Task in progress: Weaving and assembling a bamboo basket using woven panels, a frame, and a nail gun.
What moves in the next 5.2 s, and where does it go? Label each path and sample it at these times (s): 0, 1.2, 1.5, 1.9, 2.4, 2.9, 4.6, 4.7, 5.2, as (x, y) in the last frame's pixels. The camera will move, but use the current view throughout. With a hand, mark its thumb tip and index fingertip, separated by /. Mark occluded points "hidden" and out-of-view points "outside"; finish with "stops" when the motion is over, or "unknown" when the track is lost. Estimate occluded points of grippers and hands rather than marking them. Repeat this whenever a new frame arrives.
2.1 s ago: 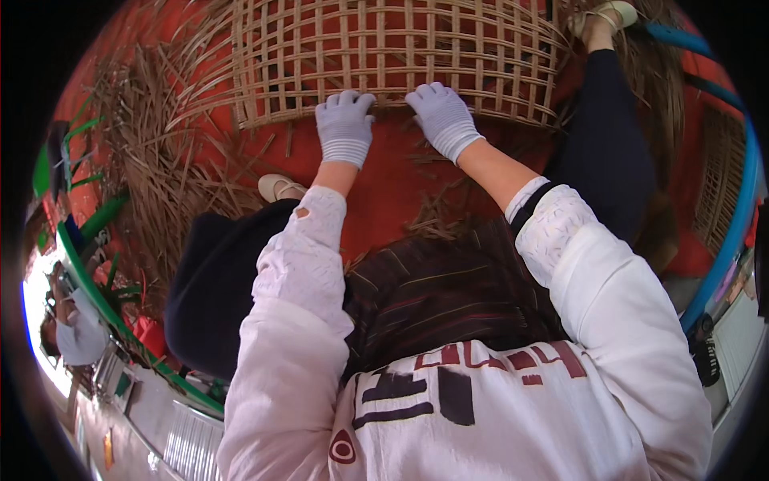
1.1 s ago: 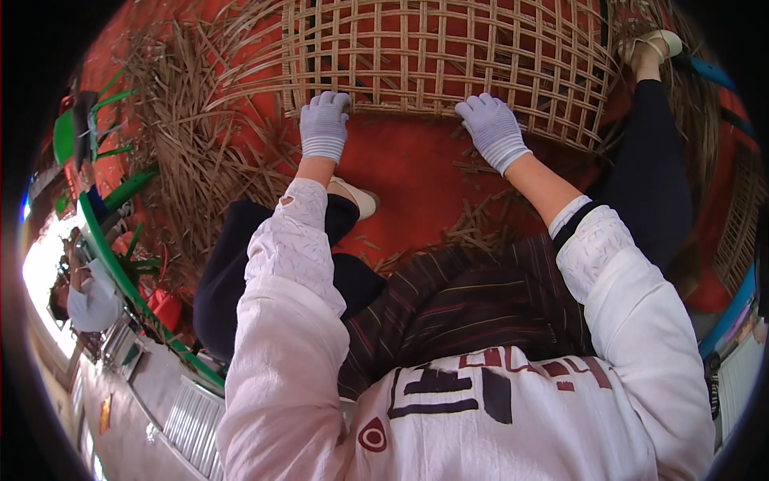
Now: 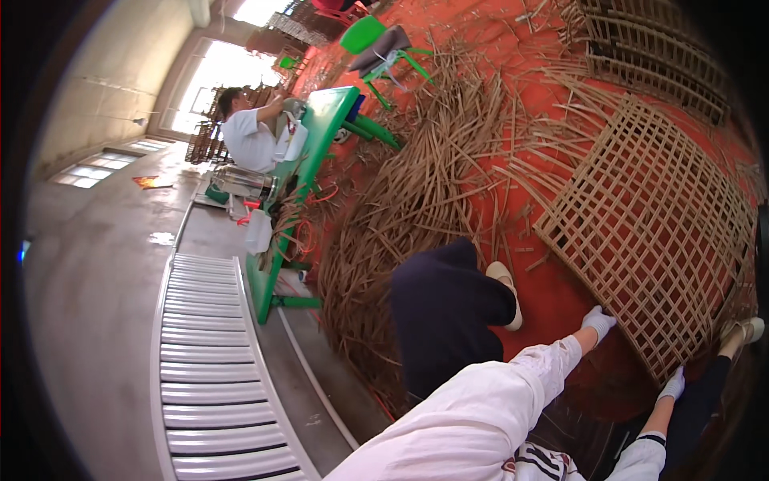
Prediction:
woven bamboo basket with black frame: (649, 228) (652, 338) (605, 340) (605, 337) (585, 329) (555, 329) (541, 313) (542, 315) (533, 324)
left hand: (614, 320)/(601, 310) (581, 345)/(594, 325) (674, 291)/(680, 221) (654, 257)/(689, 226) (635, 236)/(670, 209) (618, 230)/(649, 211) (628, 224)/(659, 208) (631, 225)/(666, 208) (640, 166)/(656, 195)
right hand: (682, 365)/(681, 371) (704, 324)/(672, 306) (615, 323)/(607, 307) (574, 402)/(605, 359) (645, 360)/(655, 332) (597, 352)/(605, 299) (496, 328)/(531, 304) (498, 317)/(539, 303) (548, 309)/(534, 289)

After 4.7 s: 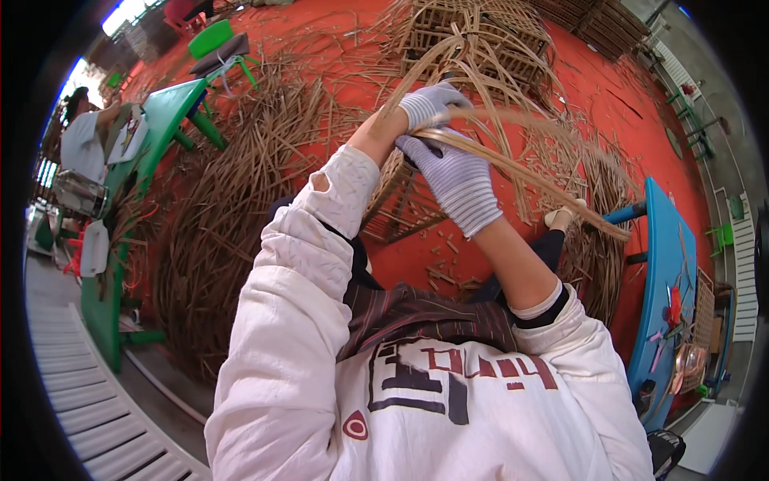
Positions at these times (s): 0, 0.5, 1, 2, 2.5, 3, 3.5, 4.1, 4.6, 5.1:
woven bamboo basket with black frame: (408, 178) (406, 181) (407, 182) (465, 161) (499, 190) (481, 163) (478, 164) (483, 154) (491, 159) (485, 151)
left hand: (449, 120)/(469, 109) (452, 83)/(462, 101) (470, 96)/(477, 104) (501, 121)/(495, 103) (527, 149)/(509, 136) (543, 160)/(524, 152) (557, 169)/(545, 159) (556, 154)/(538, 148) (547, 145)/(551, 123) (514, 217)/(505, 196)
right hand: (397, 148)/(413, 149) (432, 118)/(416, 122) (450, 72)/(442, 103) (573, 105)/(559, 129) (561, 172)/(550, 162) (583, 161)/(564, 161) (615, 144)/(617, 178) (634, 151)/(631, 179) (593, 155)/(581, 164) (582, 150)/(571, 157)

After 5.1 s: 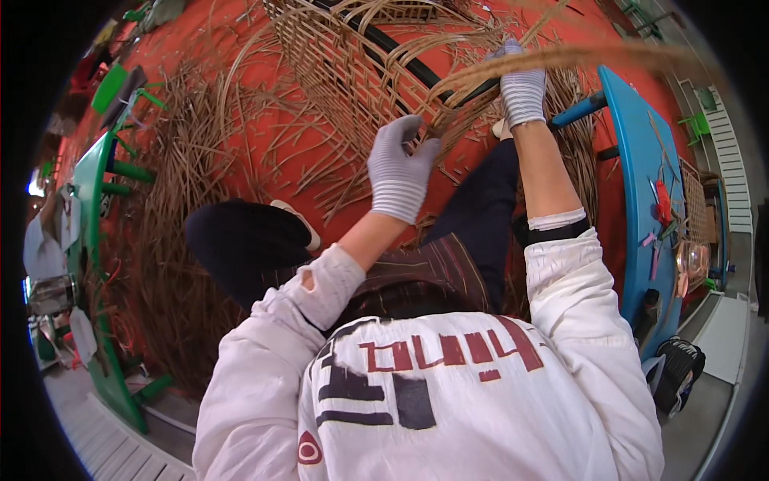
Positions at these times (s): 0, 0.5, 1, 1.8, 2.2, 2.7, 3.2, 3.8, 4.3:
woven bamboo basket with black frame: (379, 78) (386, 77) (388, 82) (389, 88) (388, 91) (396, 96) (412, 106) (418, 109) (432, 113)
left hand: (434, 141)/(416, 121) (450, 128)/(431, 122) (433, 152)/(414, 143) (428, 154)/(410, 145) (425, 171)/(410, 158) (425, 168)/(411, 160) (417, 191)/(405, 175) (421, 188)/(411, 181) (418, 209)/(405, 188)
right hand: (505, 43)/(493, 55) (513, 36)/(494, 51) (517, 36)/(499, 46) (519, 38)/(502, 53) (522, 37)/(508, 53) (527, 39)/(512, 54) (541, 42)/(531, 51) (540, 41)/(527, 53) (540, 46)/(534, 57)

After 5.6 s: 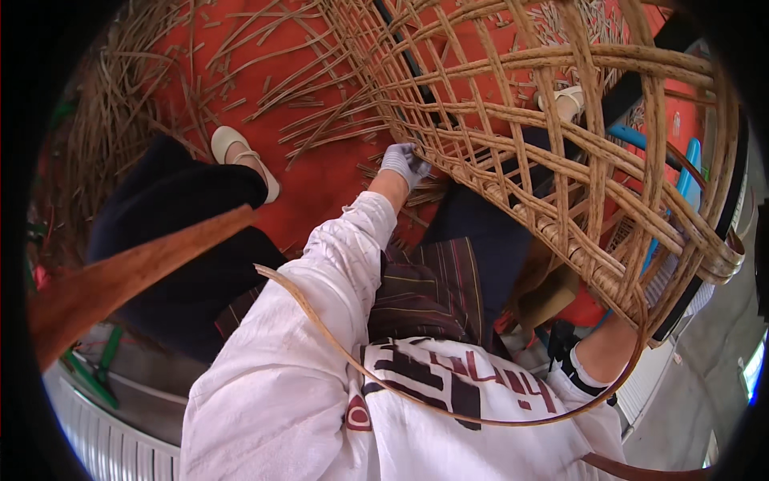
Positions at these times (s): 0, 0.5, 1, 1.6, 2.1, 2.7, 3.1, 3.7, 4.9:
woven bamboo basket with black frame: (547, 132) (693, 177) (617, 165) (623, 326) (586, 346) (584, 352) (584, 352) (573, 368) (597, 361)
left hand: (414, 143)/(419, 146) (421, 159)/(413, 170) (708, 149)/(709, 121) (649, 298)/(629, 271) (629, 303)/(641, 271) (650, 245)/(647, 225) (687, 260)/(693, 243) (593, 333)/(593, 314) (612, 323)/(611, 302)
right hand: (719, 258)/(712, 234) (711, 195)/(694, 187) (688, 142)/(660, 130) (715, 241)/(687, 225) (670, 259)/(643, 255) (689, 337)/(678, 304) (640, 375)/(636, 348) (656, 386)/(644, 387) (687, 302)/(679, 281)

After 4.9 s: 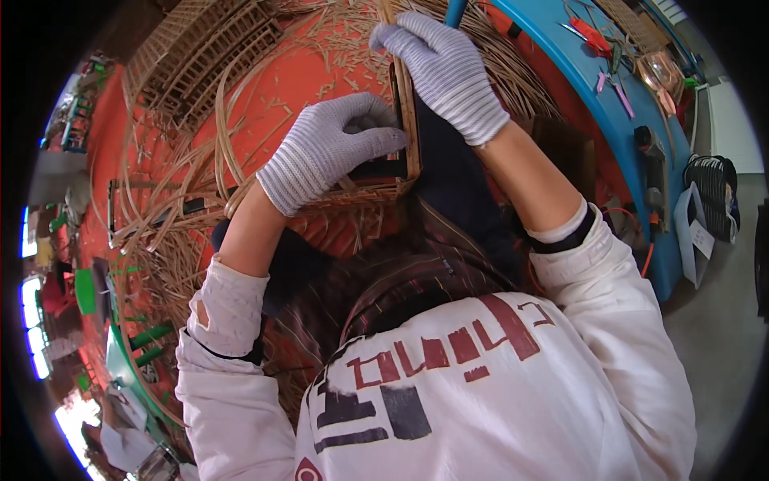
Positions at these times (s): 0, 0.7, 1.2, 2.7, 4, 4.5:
woven bamboo basket with black frame: (306, 192) (321, 188) (317, 166) (323, 160) (349, 156) (343, 151)
left hand: (397, 139)/(392, 131) (398, 119)/(388, 120) (401, 87)/(394, 79) (406, 43)/(406, 52) (378, 55)/(390, 59) (396, 57)/(406, 62)
right hand: (391, 27)/(382, 40) (380, 43)/(379, 67) (375, 48)/(374, 59) (394, 177)/(413, 161) (538, 126)/(544, 122) (643, 176)/(660, 178)

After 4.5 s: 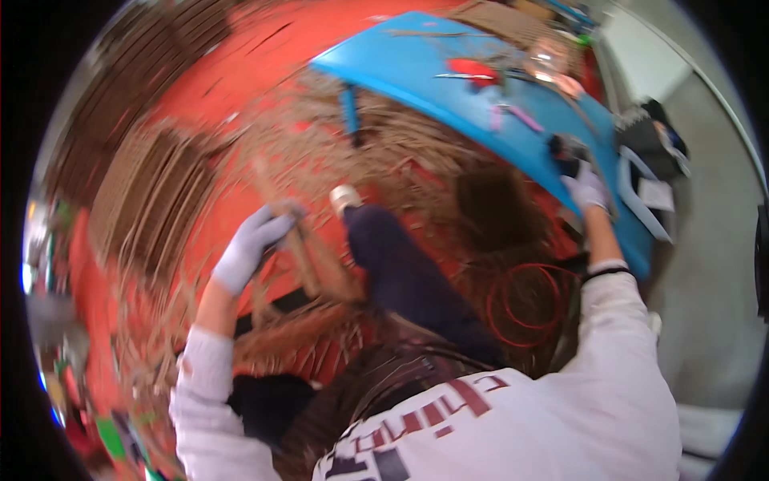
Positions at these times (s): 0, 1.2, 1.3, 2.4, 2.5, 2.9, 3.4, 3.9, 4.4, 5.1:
woven bamboo basket with black frame: (282, 319) (270, 327) (271, 327) (273, 326) (275, 326) (270, 327) (297, 324) (290, 305) (263, 326) (263, 326)
gray pneumatic nail gun: (579, 168) (243, 365) (239, 367) (200, 410) (197, 415) (188, 423) (545, 144) (576, 141) (563, 141) (563, 141)
pink-handled cutters: (511, 115) (511, 115) (511, 115) (511, 115) (511, 115) (511, 115) (511, 115) (511, 115) (497, 115) (329, 252)
left hand: (289, 218)/(302, 211) (303, 201)/(307, 201) (303, 200)/(307, 200) (303, 197)/(310, 196) (303, 197)/(309, 197) (300, 204)/(307, 197) (286, 216)/(299, 215) (277, 230)/(288, 223) (261, 231)/(260, 208) (261, 271)/(259, 258)
right hand: (568, 176)/(586, 165) (301, 296)/(348, 289) (297, 296)/(345, 289) (281, 266)/(326, 291) (279, 269)/(323, 289) (285, 263)/(326, 266) (533, 154)/(546, 147) (544, 136)/(559, 128) (488, 117)/(502, 113) (367, 255)/(335, 224)

